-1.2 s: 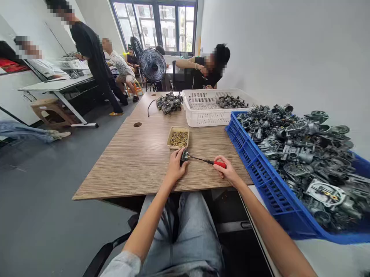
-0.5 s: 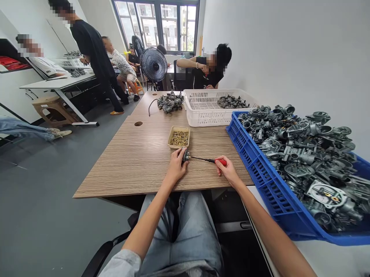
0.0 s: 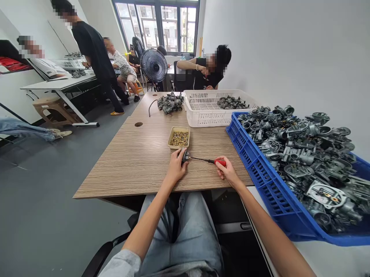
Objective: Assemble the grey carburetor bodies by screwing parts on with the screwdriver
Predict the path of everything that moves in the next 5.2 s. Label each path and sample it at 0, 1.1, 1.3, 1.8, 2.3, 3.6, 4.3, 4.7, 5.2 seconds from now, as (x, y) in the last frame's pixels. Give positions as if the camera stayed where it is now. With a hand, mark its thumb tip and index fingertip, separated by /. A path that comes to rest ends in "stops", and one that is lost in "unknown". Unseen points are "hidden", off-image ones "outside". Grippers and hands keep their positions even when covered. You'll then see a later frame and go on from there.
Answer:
red-handled screwdriver: (213, 161) (213, 161) (213, 162) (213, 161) (219, 157) (219, 161) (194, 151) stops
grey carburetor body: (186, 156) (185, 157) (185, 157) (185, 157) (186, 159) (186, 157) (192, 160) (191, 156) (274, 166)
right hand: (215, 161)/(217, 162) (215, 161)/(217, 164) (215, 161)/(217, 164) (215, 162)/(217, 162) (221, 158)/(223, 160) (221, 156)/(224, 160) (190, 169)/(195, 151) (184, 163)/(193, 151) (254, 169)/(284, 157)

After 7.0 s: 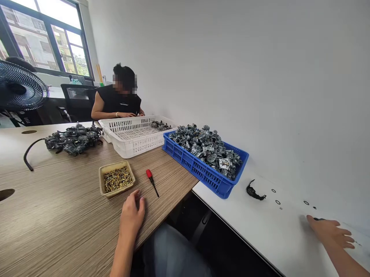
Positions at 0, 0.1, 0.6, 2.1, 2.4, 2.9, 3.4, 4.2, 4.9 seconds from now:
grey carburetor body: (320, 220) (336, 235) hidden hidden hidden hidden hidden hidden hidden
grey carburetor body: hidden hidden hidden (201, 135) (186, 139) (139, 197) (142, 196) (137, 201) (138, 197)
left hand: (142, 198)/(140, 191) (142, 198)/(141, 192) (141, 198)/(140, 193) (138, 202)/(140, 195) (138, 199)/(141, 195) (128, 197)/(131, 196) (134, 196)/(136, 195) (127, 193)/(131, 196) (144, 194)/(142, 192)
right hand: (302, 209)/(322, 200) (297, 202)/(310, 194) (223, 147)/(224, 142) (196, 135)/(200, 131) (180, 143)/(182, 136) (136, 204)/(134, 196) (141, 206)/(138, 190) (169, 186)/(166, 187) (168, 188)/(165, 188)

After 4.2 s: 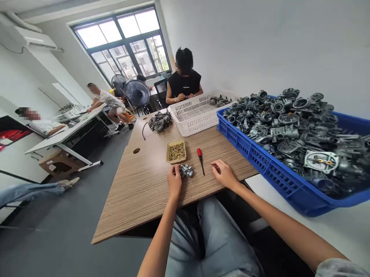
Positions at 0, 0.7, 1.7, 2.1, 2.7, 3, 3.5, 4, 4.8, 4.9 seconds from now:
left hand: (177, 164)/(181, 166) (190, 168)/(189, 166) (182, 164)/(186, 165) (172, 155)/(175, 154) (173, 155)/(175, 155) (173, 154)/(176, 155) (173, 155)/(174, 156) (172, 158)/(173, 158) (186, 174)/(186, 174) (186, 173)/(186, 174)

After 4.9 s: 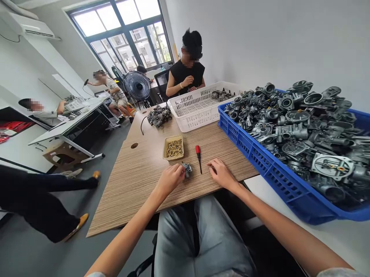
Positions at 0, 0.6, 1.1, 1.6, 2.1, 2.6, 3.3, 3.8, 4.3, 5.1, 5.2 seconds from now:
red-handled screwdriver: (199, 157) (199, 157) (198, 158) (199, 158) (209, 147) (208, 156) (199, 164) (199, 165) (196, 168) (195, 169) (194, 171)
left hand: (182, 172)/(182, 173) (185, 172)/(185, 172) (187, 172)/(185, 162) (187, 172)/(187, 162) (187, 171)/(185, 161) stops
right hand: (211, 168)/(207, 167) (211, 168)/(206, 167) (208, 161)/(195, 153) (203, 157)/(196, 155) (212, 151)/(209, 151) (210, 160)/(214, 157) (204, 165)/(201, 162) (201, 166)/(202, 165) (201, 170)/(200, 166) (198, 172)/(200, 166) (199, 174)/(197, 169)

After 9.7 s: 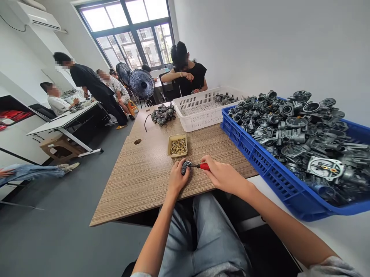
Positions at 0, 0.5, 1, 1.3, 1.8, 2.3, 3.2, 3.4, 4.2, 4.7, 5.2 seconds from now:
right hand: (204, 169)/(204, 165) (204, 169)/(204, 166) (206, 169)/(204, 165) (205, 164)/(211, 162) (202, 167)/(207, 163) (203, 168)/(207, 164) (205, 169)/(205, 164) (204, 167)/(208, 162) (203, 166)/(209, 163) (204, 168)/(206, 164) (204, 168)/(205, 163)

